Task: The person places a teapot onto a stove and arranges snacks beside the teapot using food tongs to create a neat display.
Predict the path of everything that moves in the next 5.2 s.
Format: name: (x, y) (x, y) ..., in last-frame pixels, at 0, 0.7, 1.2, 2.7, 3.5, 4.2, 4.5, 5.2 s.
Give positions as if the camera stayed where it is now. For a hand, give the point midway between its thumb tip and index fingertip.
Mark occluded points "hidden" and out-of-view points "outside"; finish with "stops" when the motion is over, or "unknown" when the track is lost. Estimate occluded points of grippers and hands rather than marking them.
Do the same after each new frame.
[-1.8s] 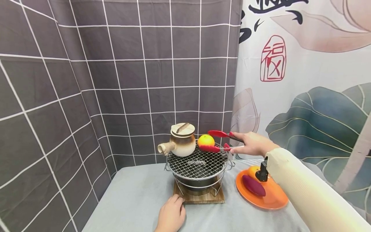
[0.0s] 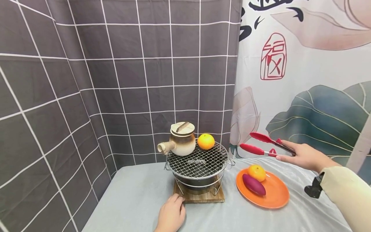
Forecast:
red-tipped food tongs: (272, 148) (281, 168) (282, 176) (279, 181) (283, 175) (284, 163) (283, 160) (277, 153)
orange: (257, 173) (257, 173) (257, 173) (257, 172) (261, 168) (259, 157) (258, 155) (251, 149)
right hand: (283, 151) (294, 171) (294, 179) (291, 185) (296, 178) (297, 166) (296, 163) (288, 155)

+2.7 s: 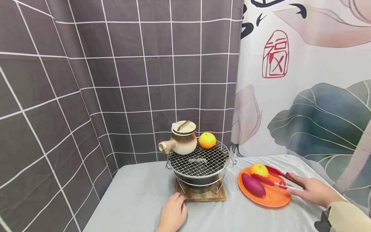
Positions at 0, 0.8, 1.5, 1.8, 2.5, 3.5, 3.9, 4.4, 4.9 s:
red-tipped food tongs: (281, 180) (285, 174) (286, 162) (285, 159) (279, 152) (265, 147) (257, 148) (250, 150) (247, 151)
orange: (259, 171) (262, 167) (261, 156) (259, 153) (252, 147) (238, 145) (231, 147) (223, 150) (220, 151)
right hand: (293, 184) (298, 177) (299, 165) (298, 162) (290, 154) (276, 148) (267, 149) (259, 150) (255, 152)

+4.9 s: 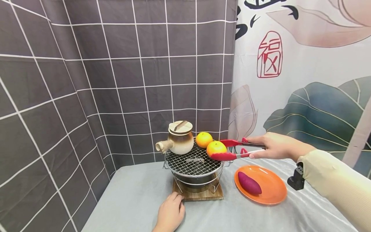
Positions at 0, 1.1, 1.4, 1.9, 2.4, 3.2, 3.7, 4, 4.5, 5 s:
red-tipped food tongs: (242, 150) (241, 150) (240, 150) (240, 150) (243, 147) (264, 147) (273, 162) (274, 171) (274, 181) (274, 185)
right hand: (251, 150) (249, 151) (249, 151) (249, 150) (252, 147) (276, 148) (285, 164) (286, 173) (286, 183) (287, 187)

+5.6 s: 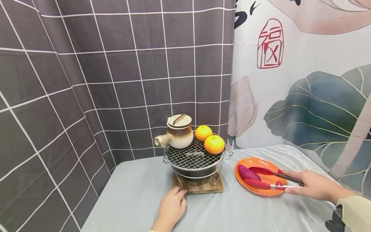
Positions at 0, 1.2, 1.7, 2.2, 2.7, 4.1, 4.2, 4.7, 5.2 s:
red-tipped food tongs: (277, 180) (278, 171) (282, 158) (280, 145) (274, 133) (245, 130) (242, 131) (228, 140) (220, 147)
purple sweet potato: (249, 175) (250, 167) (252, 154) (249, 142) (242, 131) (211, 131) (209, 132) (198, 143) (192, 151)
right hand: (289, 183) (291, 174) (296, 159) (293, 146) (287, 134) (254, 131) (251, 131) (238, 140) (230, 146)

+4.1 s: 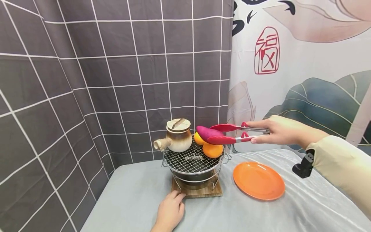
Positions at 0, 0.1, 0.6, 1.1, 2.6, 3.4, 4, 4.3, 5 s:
red-tipped food tongs: (242, 134) (239, 135) (227, 144) (219, 150) (214, 153) (216, 147) (222, 138) (232, 131) (268, 129)
purple sweet potato: (210, 135) (208, 136) (196, 146) (190, 155) (187, 158) stops
right hand: (252, 134) (249, 135) (236, 143) (228, 150) (222, 151) (225, 145) (233, 136) (243, 130) (281, 130)

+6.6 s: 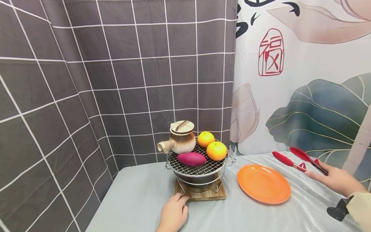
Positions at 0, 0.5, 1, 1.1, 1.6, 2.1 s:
red-tipped food tongs: (304, 164) (306, 174) (306, 179) stops
right hand: (320, 170) (321, 182) (321, 189) stops

